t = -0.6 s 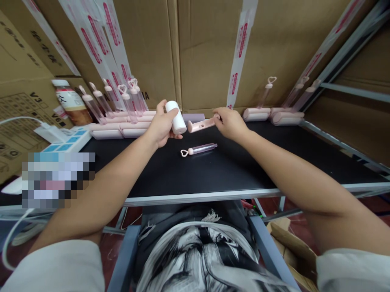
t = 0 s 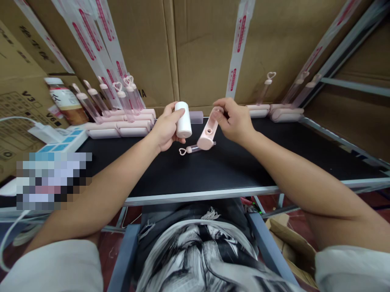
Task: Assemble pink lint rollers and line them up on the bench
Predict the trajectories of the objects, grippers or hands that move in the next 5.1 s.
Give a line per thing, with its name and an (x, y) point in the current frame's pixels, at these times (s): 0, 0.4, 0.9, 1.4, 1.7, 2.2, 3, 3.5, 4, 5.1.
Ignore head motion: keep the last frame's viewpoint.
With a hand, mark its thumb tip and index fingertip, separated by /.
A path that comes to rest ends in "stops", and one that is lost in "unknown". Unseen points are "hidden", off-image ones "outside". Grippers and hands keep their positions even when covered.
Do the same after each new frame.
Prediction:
white lint roll: (183, 120) (185, 120) (193, 127) (198, 133) (198, 134) (199, 135) (206, 138) (195, 130) (178, 120) (181, 123)
pink roller frame: (209, 130) (212, 139) (207, 142) (209, 144) (210, 143) (210, 143) (213, 141) (206, 133) (187, 123) (191, 125)
clear heart-topped handle: (194, 148) (194, 148) (194, 148) (194, 148) (194, 148) (194, 148) (194, 148) (194, 148) (202, 138) (202, 128)
left hand: (185, 110)/(182, 103) (186, 110)/(184, 104) (196, 118)/(192, 108) (204, 126)/(202, 114) (206, 128)/(203, 119) (209, 128)/(206, 118) (210, 143)/(213, 114) (199, 124)/(200, 107) (192, 126)/(185, 104) (193, 124)/(192, 106)
right hand: (213, 113)/(211, 107) (216, 117)/(217, 118) (211, 114)/(216, 119) (211, 112)/(216, 119) (213, 109)/(213, 119) (212, 106)/(216, 117) (224, 111)/(220, 120) (218, 108)/(214, 118) (204, 142)/(207, 133) (200, 136)/(194, 130)

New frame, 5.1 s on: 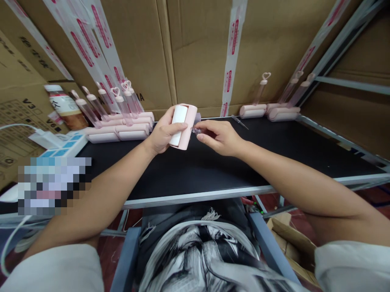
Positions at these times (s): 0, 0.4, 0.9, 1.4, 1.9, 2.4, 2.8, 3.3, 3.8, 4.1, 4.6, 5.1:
white lint roll: (178, 126) (181, 128) (185, 130) (184, 129) (186, 130) (187, 132) (184, 126) (207, 93) (198, 113) (195, 121) (194, 125) hidden
pink roller frame: (188, 127) (191, 131) (193, 134) (192, 134) (193, 135) (194, 137) (193, 131) (218, 100) (211, 116) (207, 123) (205, 126) (204, 127)
clear heart-topped handle: (197, 131) (197, 132) (198, 136) (199, 139) (200, 139) (202, 139) (202, 134) (232, 107) (225, 119) (220, 125) (215, 129) (214, 130)
translucent pink roller cover: (198, 118) (198, 118) (198, 118) (198, 118) (198, 118) (198, 118) (196, 118) (194, 118) (187, 124) (186, 114) (189, 120) (199, 125)
left hand: (190, 126)/(188, 108) (193, 132)/(189, 110) (197, 138)/(191, 111) (196, 136)/(191, 112) (197, 139)/(191, 113) (198, 140)/(193, 115) (196, 135)/(190, 106) (192, 122)/(190, 113) (187, 131)/(186, 119) (183, 123)/(175, 108) (187, 131)/(182, 111) (195, 135)/(192, 116)
right hand: (197, 138)/(192, 132) (196, 137)/(192, 138) (197, 139)/(198, 145) (196, 141)/(196, 144) (194, 143)/(201, 132) (193, 145)/(206, 132) (191, 140)/(209, 135) (210, 110)/(221, 105) (208, 125)/(216, 117) (204, 130)/(212, 122) (205, 132)/(211, 125) (200, 135)/(211, 128)

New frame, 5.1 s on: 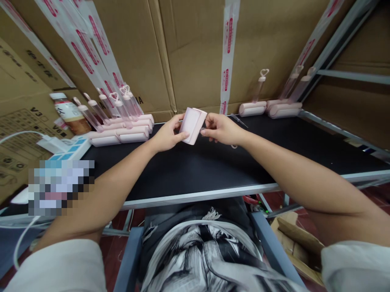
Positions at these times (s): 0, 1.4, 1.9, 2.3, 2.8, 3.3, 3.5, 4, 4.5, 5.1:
pink roller frame: (199, 127) hidden hidden (254, 111) stops
clear heart-topped handle: (207, 131) hidden hidden (265, 89) stops
translucent pink roller cover: (191, 126) hidden hidden (254, 117) stops
translucent pink roller cover: (133, 138) (133, 138) (133, 138) (133, 138) (133, 138) (190, 137) (193, 128) (217, 106) (207, 118) hidden
clear heart-topped handle: (122, 111) (122, 111) (122, 111) (122, 110) (122, 108) (171, 111) (167, 108) (159, 100) (168, 107) (168, 109)
pink roller frame: (133, 131) (133, 131) (133, 131) (133, 131) (134, 131) (186, 130) (187, 121) (170, 127) (176, 132) (186, 125)
white lint roll: hidden hidden hidden hidden hidden hidden hidden (174, 135) (178, 140) (193, 133)
left hand: (192, 136)/(190, 116) (197, 132)/(195, 133) (199, 138)/(198, 138) unknown

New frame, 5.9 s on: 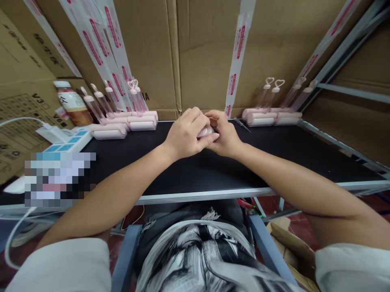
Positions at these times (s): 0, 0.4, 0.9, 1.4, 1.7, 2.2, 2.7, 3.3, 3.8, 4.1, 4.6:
clear heart-topped handle: (205, 131) (196, 134) (184, 136) (172, 139) (162, 146) stops
pink roller frame: hidden hidden hidden hidden hidden (178, 134) (186, 151) stops
white lint roll: hidden hidden hidden (222, 114) (217, 123) (215, 121) (212, 120) (213, 117) (210, 117) (211, 119) (219, 134)
round pink end cap: hidden hidden hidden (229, 97) (221, 109) hidden hidden hidden hidden hidden (231, 122)
left hand: (214, 136)/(204, 132) (203, 133)/(194, 134) (214, 125)/(192, 131) (211, 136)/(205, 138) (201, 144)/(198, 143) (208, 139)/(203, 131) (201, 136)/(198, 129) (201, 137)/(204, 125) (197, 131)/(201, 122) (196, 134)/(202, 124) (197, 138)/(201, 130)
right hand: (196, 144)/(201, 117) (195, 146)/(197, 122) (196, 141)/(194, 121) (220, 110)/(217, 90) (218, 108)/(219, 107) (226, 103)/(221, 109) (222, 104)/(218, 111) (224, 101)/(225, 106) (220, 108)/(226, 103) (223, 112)/(227, 105) (221, 130)/(229, 118)

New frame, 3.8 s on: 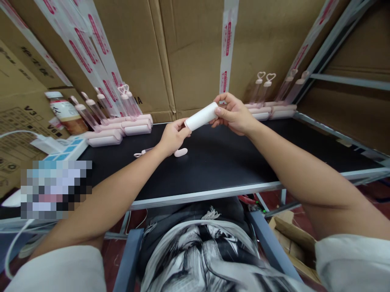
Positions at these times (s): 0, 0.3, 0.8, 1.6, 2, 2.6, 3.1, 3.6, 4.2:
white lint roll: (202, 117) (203, 118) (213, 133) (206, 136) stops
round pink end cap: (187, 127) (188, 127) (192, 131) (200, 139) (197, 136) (187, 130) (192, 115) (217, 113) hidden
round pink end cap: hidden hidden (223, 121) (212, 122) (219, 110) (218, 120) (217, 129) stops
left hand: (190, 132)/(194, 123) (190, 134)/(195, 124) (191, 138)/(195, 130) (201, 147)/(199, 146) (199, 143)/(194, 144) (187, 137)/(183, 135) (192, 123)/(188, 120) (199, 129)/(195, 114) (189, 127)/(188, 120)
right hand: (210, 107)/(217, 102) (213, 111)/(218, 103) (214, 129)/(221, 116) (205, 132)/(209, 122) (210, 115)/(213, 111) unknown

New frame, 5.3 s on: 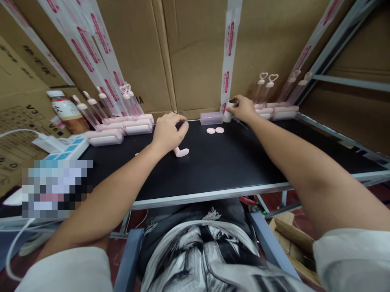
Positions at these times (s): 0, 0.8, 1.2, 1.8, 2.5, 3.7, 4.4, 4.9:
clear heart-topped handle: (137, 154) (154, 151) (155, 151) (183, 134) (186, 135) (184, 130) stops
pink roller frame: (179, 151) (179, 151) (179, 151) (193, 132) (197, 130) (208, 123) stops
left hand: (185, 124)/(186, 123) (172, 150)/(170, 148) (168, 154)/(165, 150) (192, 141)/(190, 132) (200, 137)/(193, 137) (193, 132)/(180, 138) stops
right hand: (227, 109)/(231, 101) (205, 143)/(207, 133) (200, 143)/(202, 133) (188, 130)/(191, 133) (196, 133)/(191, 133) (214, 119)/(212, 119) (216, 121)/(216, 122) (216, 120)/(217, 121)

